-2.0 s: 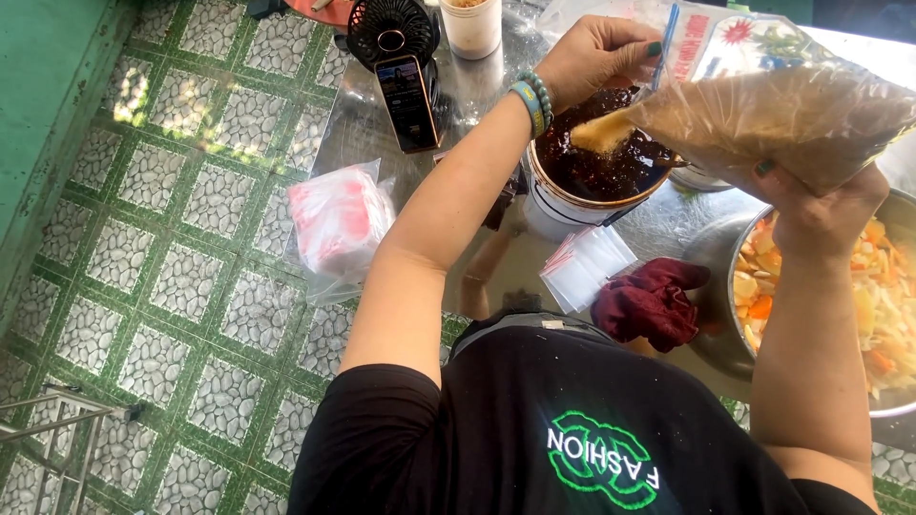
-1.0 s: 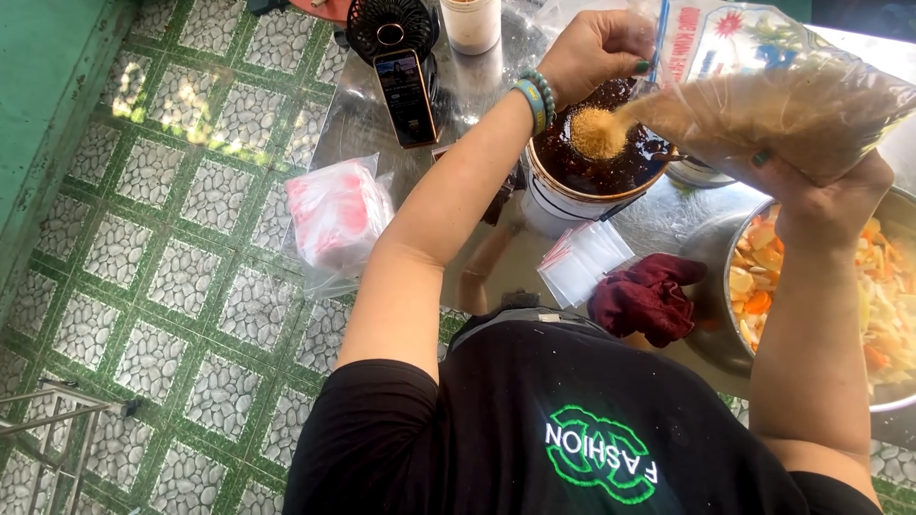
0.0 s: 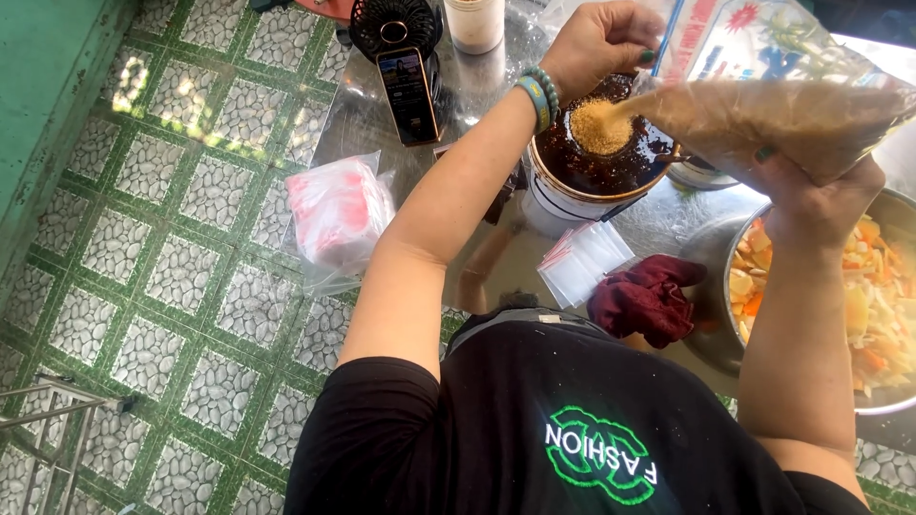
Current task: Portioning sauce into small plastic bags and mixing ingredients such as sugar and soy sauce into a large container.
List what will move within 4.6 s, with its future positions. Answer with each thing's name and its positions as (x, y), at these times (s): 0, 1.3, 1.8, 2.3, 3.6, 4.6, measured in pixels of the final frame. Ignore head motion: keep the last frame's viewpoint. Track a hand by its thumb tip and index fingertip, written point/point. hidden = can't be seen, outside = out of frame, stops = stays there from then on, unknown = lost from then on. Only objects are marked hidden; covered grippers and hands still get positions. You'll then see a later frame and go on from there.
plastic bag of brown sugar: (766, 97) hidden hidden hidden (798, 136) (798, 136)
wooden ladle: (673, 159) (673, 159) (673, 159) (673, 159) (642, 132) (676, 104)
right hand: (770, 160)/(800, 112) (800, 242)/(787, 235) unknown

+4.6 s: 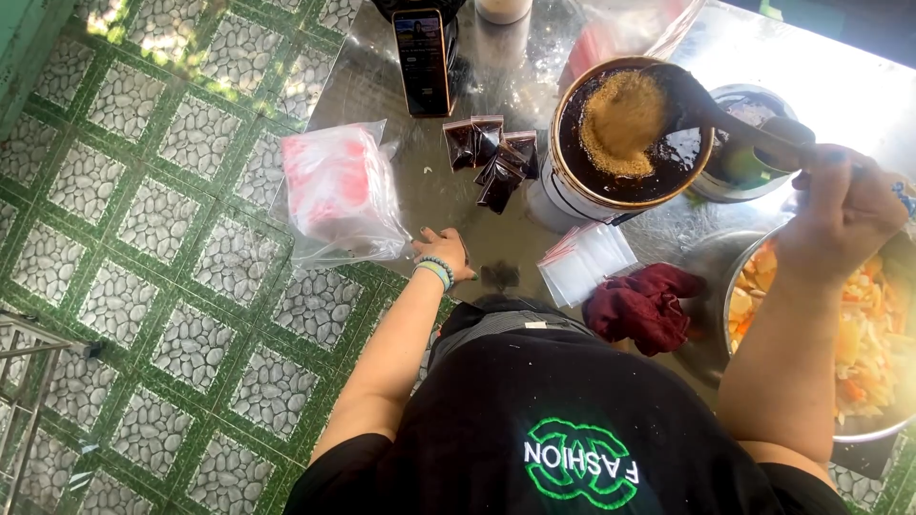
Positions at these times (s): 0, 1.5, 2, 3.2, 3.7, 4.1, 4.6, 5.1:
wooden ladle: (723, 120) (723, 97) (668, 141) (684, 132) (708, 162) (718, 159) (719, 112) (653, 142)
right hand: (826, 163)/(798, 166) (837, 145)/(815, 150) (689, 155)/(691, 159) (729, 162)/(725, 166) (716, 144)/(708, 151) (774, 156)/(758, 160) (836, 138)/(815, 146) (656, 138)/(658, 140)

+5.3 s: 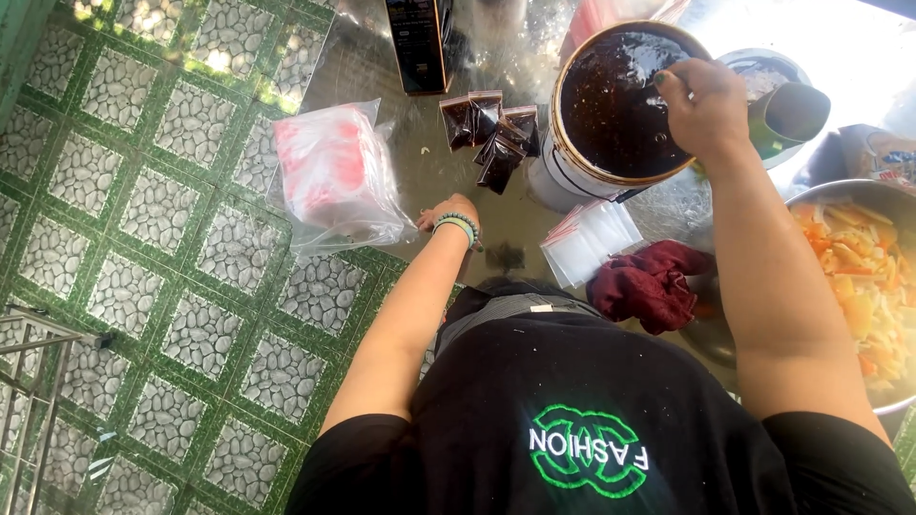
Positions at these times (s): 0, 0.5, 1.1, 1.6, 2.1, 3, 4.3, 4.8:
wooden ladle: (663, 83) (715, 138) (723, 66) (694, 115) (707, 140) (666, 108) (737, 78) (679, 95)
right hand: (661, 82)/(664, 79) (780, 121)/(763, 126) (816, 103)/(808, 102) (709, 114)/(707, 113) (746, 122)/(728, 130) (692, 132)/(689, 124) (838, 102)/(820, 108) (679, 99)/(685, 100)

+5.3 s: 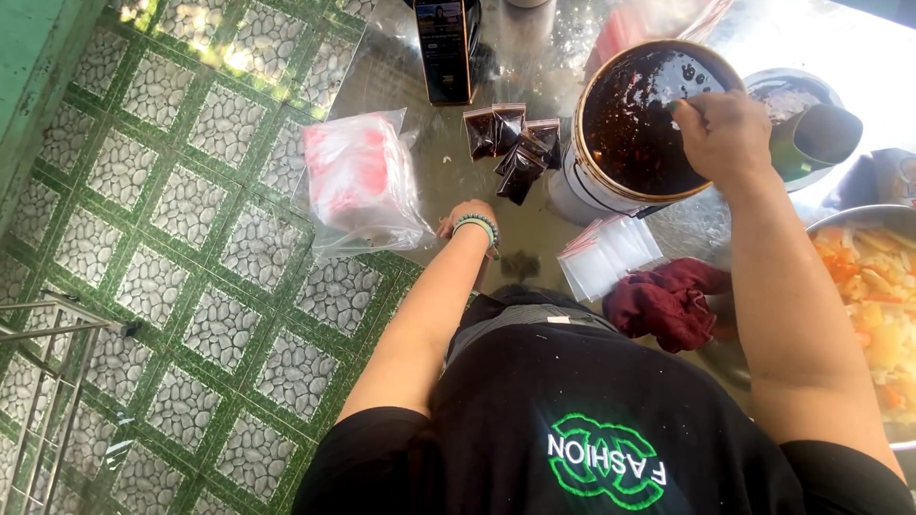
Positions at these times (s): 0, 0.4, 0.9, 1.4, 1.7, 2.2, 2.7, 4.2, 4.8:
wooden ladle: (681, 106) (661, 179) (689, 122) (666, 183) (691, 156) (645, 152) (695, 166) (758, 98) (713, 121)
right hand: (676, 105)/(685, 116) (669, 175)/(669, 170) (689, 123)/(696, 124) (673, 179)/(670, 171) (696, 153)/(703, 156) (650, 152)/(650, 150) (699, 163)/(708, 165) (861, 109)/(849, 108) (742, 132)/(744, 131)

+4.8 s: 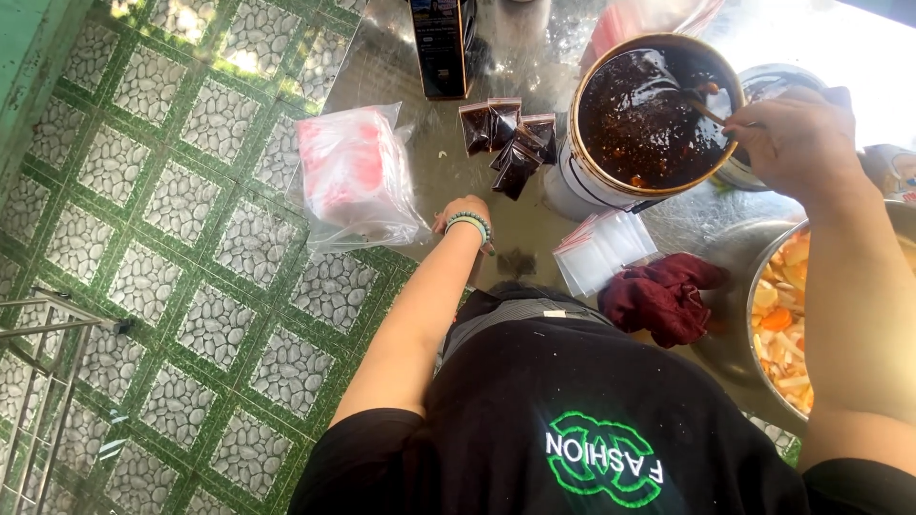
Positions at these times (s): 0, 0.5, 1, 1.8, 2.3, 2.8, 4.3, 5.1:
wooden ladle: (708, 114) (729, 146) (740, 93) (688, 125) (634, 161) (643, 114) (716, 156) (754, 112)
right hand: (736, 126)/(739, 124) (778, 131)/(764, 139) (864, 130)/(844, 131) (694, 124)/(697, 127) (639, 162)/(647, 160) (651, 114)/(662, 125) (710, 151)/(717, 154) (819, 130)/(810, 131)

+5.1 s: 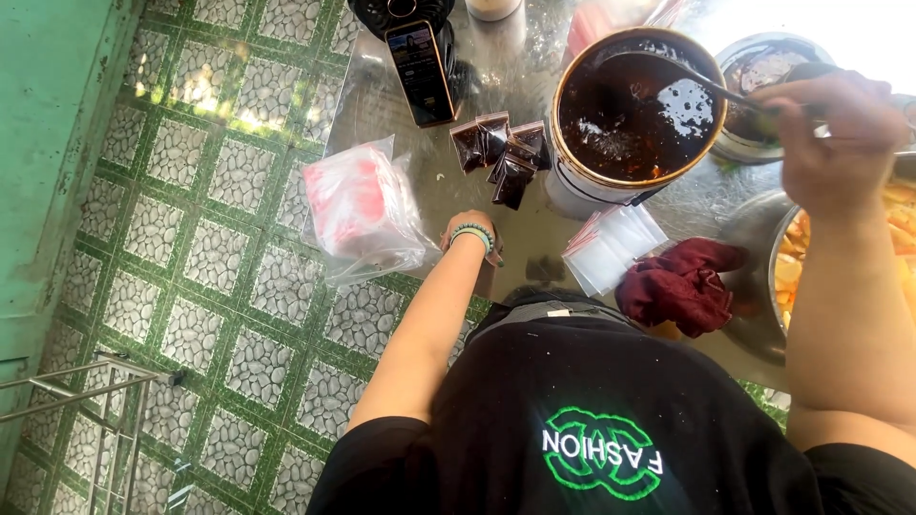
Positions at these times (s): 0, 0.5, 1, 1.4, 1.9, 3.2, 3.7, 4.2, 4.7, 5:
wooden ladle: (716, 90) (714, 115) (747, 113) (730, 91) (704, 167) hidden hidden hidden hidden hidden
left hand: (496, 264)/(470, 244) (495, 264)/(469, 242) (494, 263)/(467, 240) (495, 263)/(468, 240) (497, 269)/(472, 242) (487, 376)/(468, 351) (469, 466)/(454, 453) (466, 473)/(437, 458) (459, 460)/(425, 447) (454, 442)/(421, 425)
right hand: (781, 97)/(774, 99) (726, 116)/(734, 120) (816, 94)/(802, 101) (787, 121)/(786, 124) (713, 189)/(725, 163) (620, 405)/(630, 393) (635, 393)/(636, 389) (654, 378)/(654, 376) (646, 379)/(646, 376) (647, 381)/(649, 380)

